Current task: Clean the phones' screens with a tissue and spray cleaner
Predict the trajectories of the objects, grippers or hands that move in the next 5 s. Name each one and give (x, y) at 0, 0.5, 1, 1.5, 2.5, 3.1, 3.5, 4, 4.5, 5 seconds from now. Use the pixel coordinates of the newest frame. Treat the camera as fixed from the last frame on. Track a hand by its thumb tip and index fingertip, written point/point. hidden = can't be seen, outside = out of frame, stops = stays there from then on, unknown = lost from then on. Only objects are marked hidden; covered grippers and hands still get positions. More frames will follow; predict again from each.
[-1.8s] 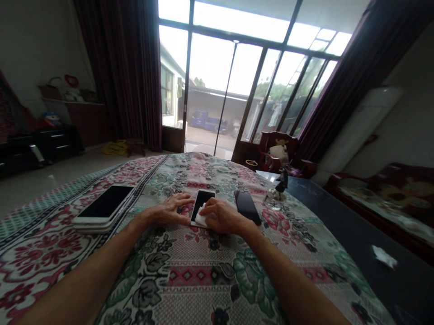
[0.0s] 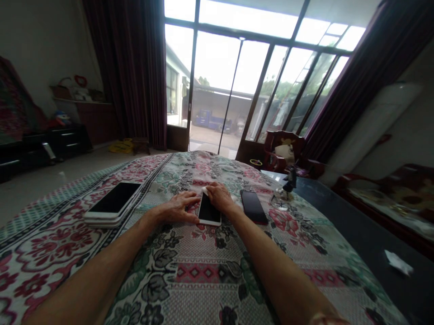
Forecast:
white tissue: (206, 190) (200, 209) (203, 195) (207, 190) (211, 198) (210, 213) (205, 216) (205, 214) (203, 213) (209, 210)
right hand: (207, 190)/(205, 194) (203, 214)/(198, 214) (205, 196)/(201, 197) (208, 191)/(205, 192) (214, 200)/(209, 200) (216, 217)/(209, 217) (210, 219)/(201, 219) (211, 217)/(204, 219) (208, 218)/(200, 218) (213, 214)/(206, 215)

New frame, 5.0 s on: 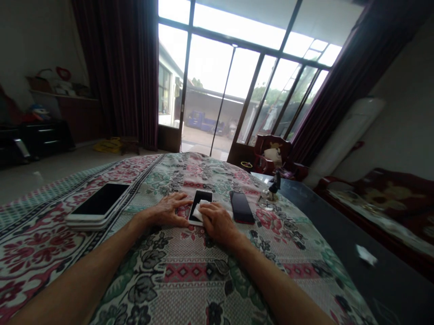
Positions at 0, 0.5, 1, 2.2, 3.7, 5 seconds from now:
white tissue: (199, 210) (195, 203) (194, 196) (199, 192) (199, 192) (204, 194)
right hand: (203, 214)/(196, 216) (198, 204)/(193, 206) (196, 197)/(193, 201) (200, 194)/(196, 196) (202, 194)/(199, 198) (208, 195)/(202, 197)

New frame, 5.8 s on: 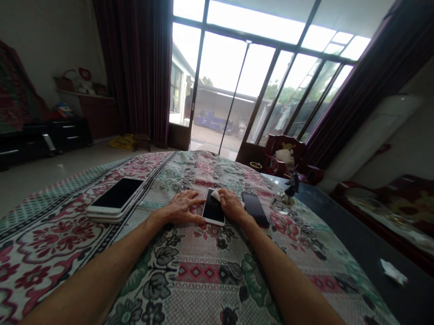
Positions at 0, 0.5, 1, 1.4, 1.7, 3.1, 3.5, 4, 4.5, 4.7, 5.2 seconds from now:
white smartphone: (214, 207) (207, 205) (205, 200) (200, 203) (199, 203) (197, 203) (200, 203) (202, 203) stops
white tissue: (216, 194) (217, 194) (217, 195) (210, 196) (208, 196) (198, 199) (205, 198) (218, 194) (223, 201) (220, 195) (221, 197)
left hand: (205, 224)/(206, 202) (192, 209)/(202, 199) (200, 213)/(205, 198) (195, 217)/(197, 194) stops
right hand: (222, 196)/(216, 194) (223, 197)/(219, 194) (221, 196)/(217, 196) (212, 198)/(209, 197) (211, 199)/(208, 195) (202, 203)/(197, 201) (209, 199)/(205, 200) (220, 194)/(219, 197) (224, 201)/(225, 205) (223, 195)/(222, 199) (225, 201)/(224, 204)

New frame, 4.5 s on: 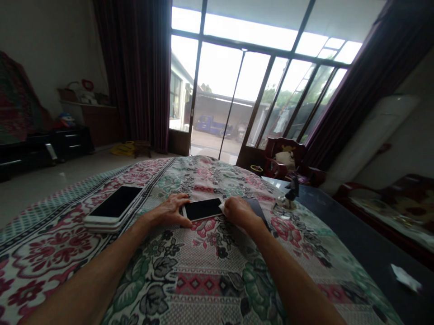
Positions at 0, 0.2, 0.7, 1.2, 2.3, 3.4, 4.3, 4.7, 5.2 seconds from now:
white tissue: (222, 207) (219, 201) (220, 203) (206, 211) (206, 205) (199, 202) (194, 207) (209, 199) (208, 200)
left hand: (191, 226)/(191, 202) (191, 226)/(191, 203) (192, 226)/(193, 203) (192, 227)/(193, 203) (187, 214)/(192, 209) (189, 213)/(189, 212) (188, 215)/(190, 213) (190, 216)/(191, 211) (190, 215)/(194, 212)
right hand: (223, 207)/(225, 212) (223, 200)/(221, 205) (225, 207)/(223, 210) (209, 210)/(210, 216) (209, 207)/(210, 214) (202, 204)/(202, 207) (197, 209)/(197, 211) (211, 202)/(208, 204) (212, 204)/(206, 204)

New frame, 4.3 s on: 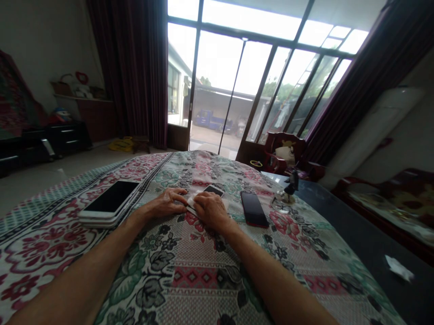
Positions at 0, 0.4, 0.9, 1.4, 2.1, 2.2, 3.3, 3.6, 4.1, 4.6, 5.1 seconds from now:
white tissue: (193, 201) (207, 194) (206, 194) (207, 195) (207, 195) (206, 195) (205, 202) (202, 204) (202, 200) (205, 191) (208, 191)
right hand: (195, 203)/(195, 206) (209, 197)/(207, 199) (210, 199)/(204, 198) (210, 199)/(204, 197) (212, 200)/(204, 196) (211, 201)/(204, 196) (208, 205)/(204, 206) (203, 209)/(202, 208) (204, 205)/(199, 201) (207, 193)/(204, 193) (211, 195)/(207, 194)

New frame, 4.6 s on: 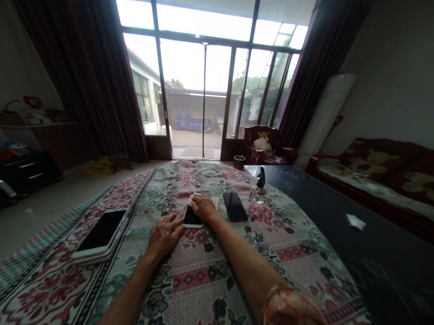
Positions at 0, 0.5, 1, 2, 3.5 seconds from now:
white tissue: (191, 201) (193, 201) (194, 209) (190, 225) (193, 208)
right hand: (193, 203)/(190, 203) (196, 203)/(193, 203) (196, 214)/(193, 212) (193, 228)/(187, 229) (196, 209)/(189, 208)

